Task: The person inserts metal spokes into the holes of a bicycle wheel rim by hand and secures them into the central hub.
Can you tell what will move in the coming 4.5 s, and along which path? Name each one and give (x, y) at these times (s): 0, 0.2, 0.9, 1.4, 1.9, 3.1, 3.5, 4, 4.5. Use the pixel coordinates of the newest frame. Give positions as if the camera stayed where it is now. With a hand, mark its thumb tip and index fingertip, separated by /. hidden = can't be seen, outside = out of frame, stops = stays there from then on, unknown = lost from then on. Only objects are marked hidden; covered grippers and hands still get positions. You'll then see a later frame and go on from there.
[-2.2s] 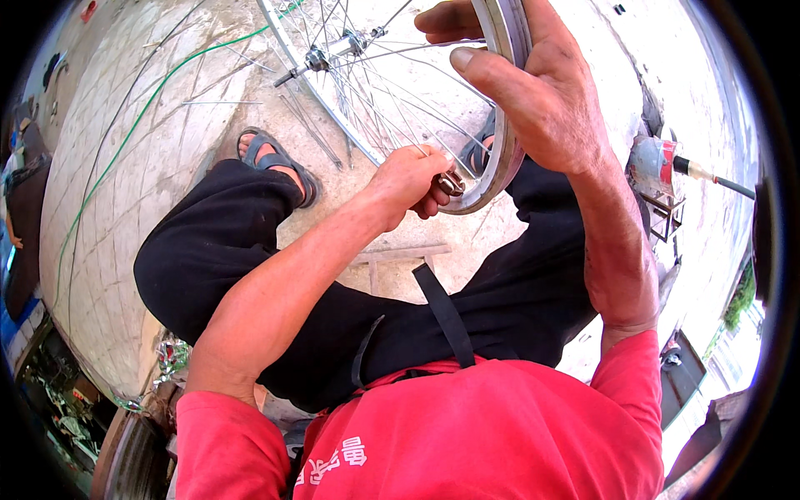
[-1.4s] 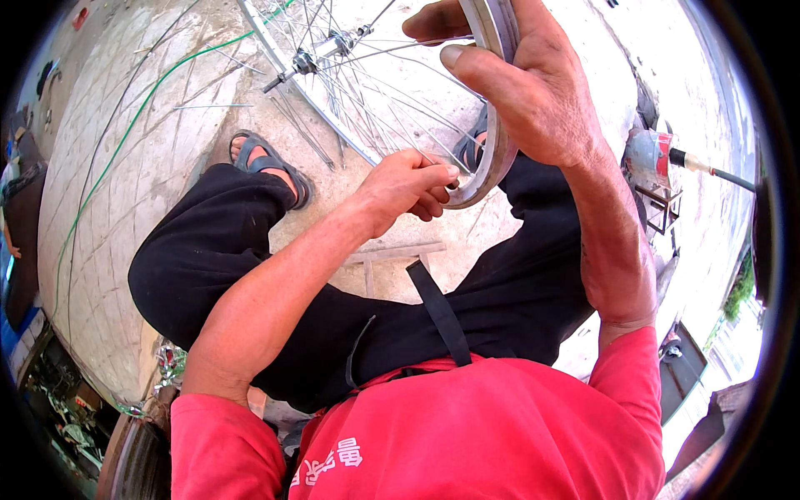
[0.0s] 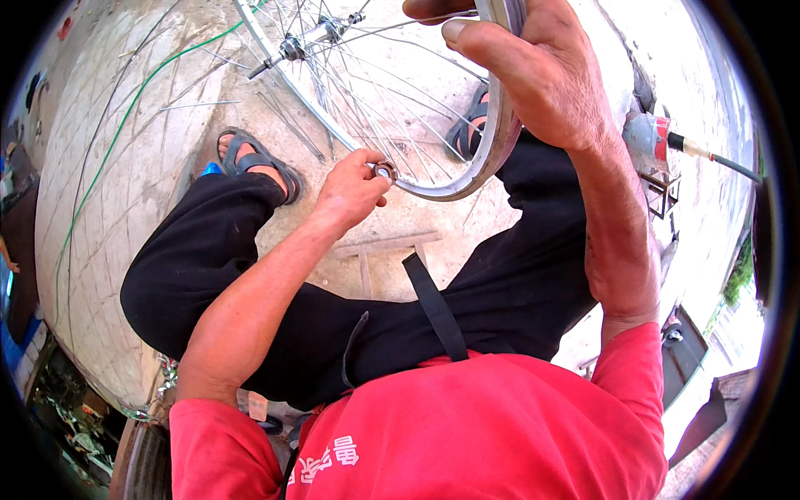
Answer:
small round metal spoke wrench: (384, 171) (391, 169) (402, 170) (405, 165) (405, 170) (402, 175) (371, 163) (376, 164) (379, 167)
left hand: (390, 180)/(381, 162) (393, 178)/(388, 161) (405, 177)/(403, 160) (404, 174)/(404, 154) (409, 174)/(405, 160) (405, 164)/(395, 172) (371, 166)/(366, 174) (371, 168)/(370, 172) (373, 168)/(376, 156)
right hand: (476, 30)/outside (475, 24)/outside (453, 13)/outside (452, 2)/outside outside (442, 8)/outside outside outside outside

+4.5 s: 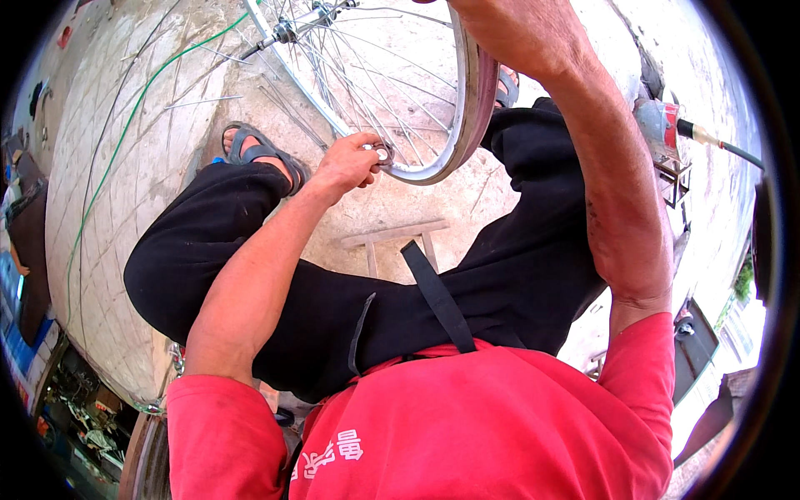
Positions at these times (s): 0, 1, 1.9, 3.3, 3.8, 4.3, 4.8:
silver spoked bicycle wheel: (365, 49) (348, 42) (339, 46) (365, 50) (374, 51) stops
left hand: (374, 157)/(378, 145) (392, 162)/(384, 165) (457, 156)/(445, 171) (438, 162)/(427, 176) stops

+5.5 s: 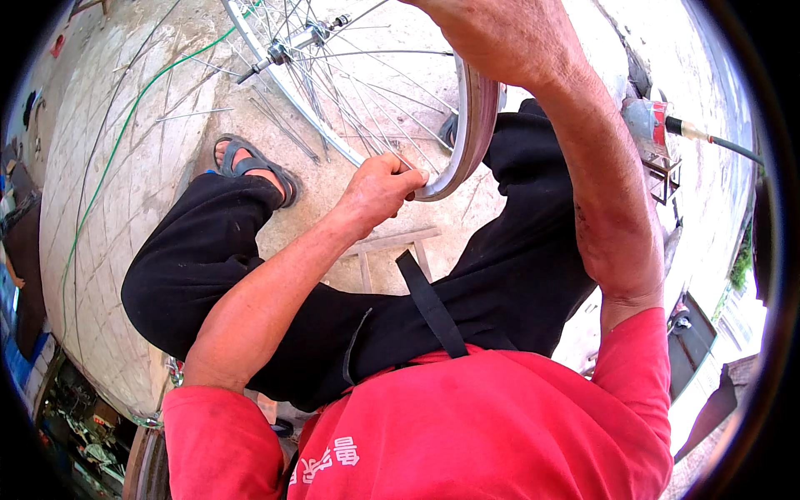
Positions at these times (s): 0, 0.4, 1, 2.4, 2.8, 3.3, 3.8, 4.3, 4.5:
small round metal spoke wrench: hidden (395, 190) (404, 178) (407, 176) (414, 173) stops
left hand: (425, 173)/(414, 183) (392, 179)/(396, 171) (390, 169)/(401, 165) (393, 167)/(403, 167) (400, 170)/(411, 161) (413, 165)/(403, 172) (413, 154)/(414, 169) (409, 153)/(417, 172) (412, 167)/(408, 176)
right hand: outside outside outside outside outside outside outside outside (394, 5)/outside

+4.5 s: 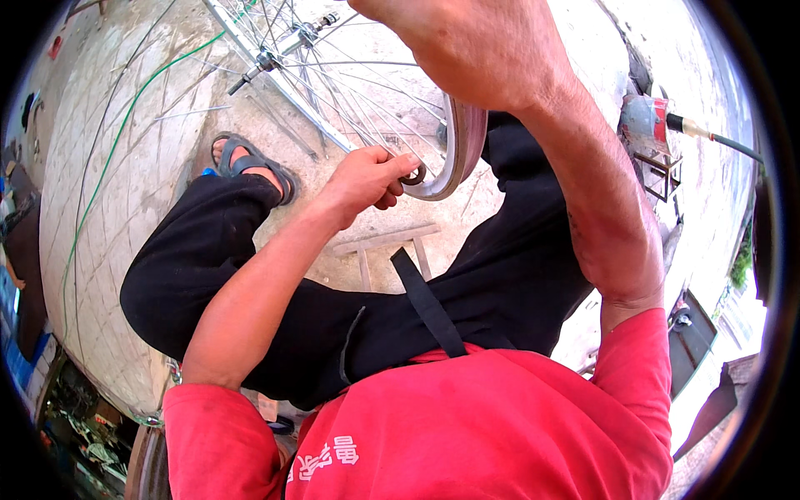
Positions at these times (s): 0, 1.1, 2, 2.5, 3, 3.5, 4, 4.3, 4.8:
silver spoked bicycle wheel: (345, 67) (322, 64) (330, 65) (334, 70) (334, 73) (336, 71) (337, 72) (337, 72) (350, 68)
small round metal spoke wrench: (412, 171) (417, 172) (413, 171) (411, 168) (410, 171) (416, 172) (415, 174) (398, 160) (378, 181)
left hand: (410, 164)/(406, 173) (414, 160)/(418, 168) (421, 160)/(407, 174) (404, 147)/(403, 173) (404, 149)/(406, 167) (415, 160)/(413, 169) (418, 155)/(404, 174) (401, 144)/(393, 162) (384, 151)/(393, 159)

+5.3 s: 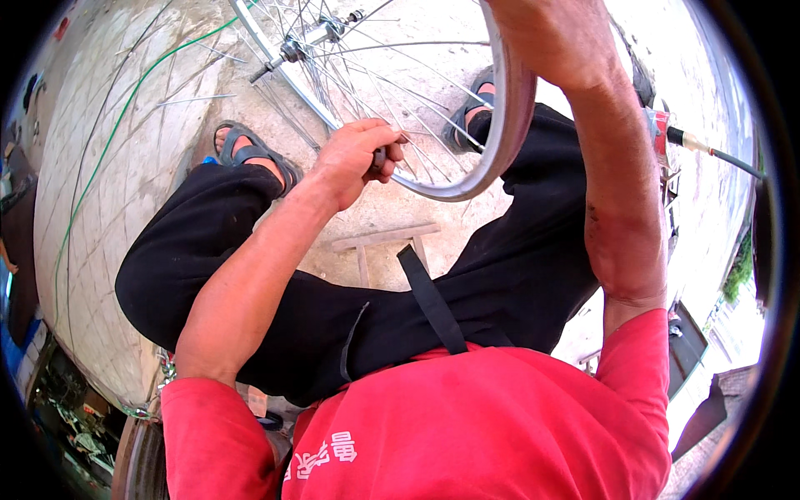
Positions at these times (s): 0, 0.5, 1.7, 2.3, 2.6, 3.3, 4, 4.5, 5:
silver spoked bicycle wheel: (378, 62) (368, 54) (369, 55) (361, 48) (358, 45) (356, 43) (359, 44) (364, 47) (366, 50)
small round metal spoke wrench: (378, 160) (376, 138) hidden hidden hidden hidden hidden hidden hidden
left hand: (393, 127)/(401, 138) (391, 101)/(401, 114) (408, 150)/(411, 152) (427, 171)/(415, 179) (429, 172)/(422, 177) (428, 173)/(420, 180) (427, 173)/(421, 179) (387, 162)/(387, 162) (378, 159)/(377, 160)

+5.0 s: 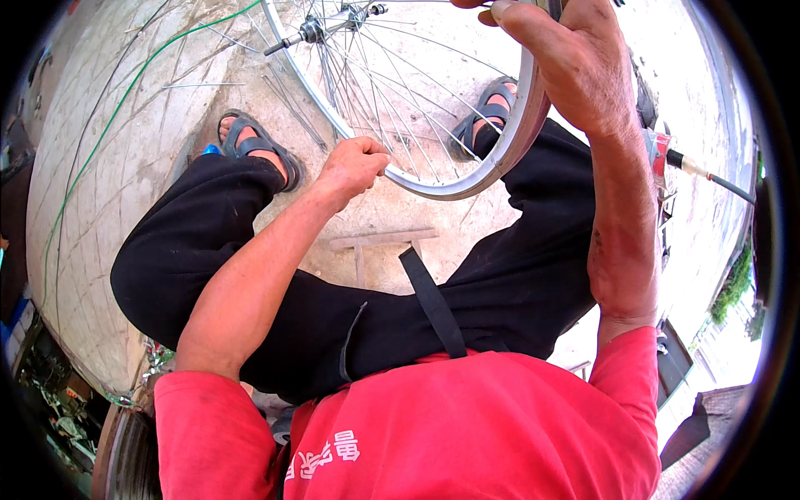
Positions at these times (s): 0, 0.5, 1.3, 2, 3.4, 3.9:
silver spoked bicycle wheel: (400, 54) (398, 48) (401, 43) (405, 44) (415, 60) (411, 52)
left hand: (385, 161)/(383, 162) (357, 144)/(347, 135) (355, 117)/(351, 115) (355, 114)/(353, 119) (371, 110)/(366, 123) (370, 113)/(366, 123)
right hand: (518, 16)/outside (508, 4)/outside (523, 5)/outside outside outside outside

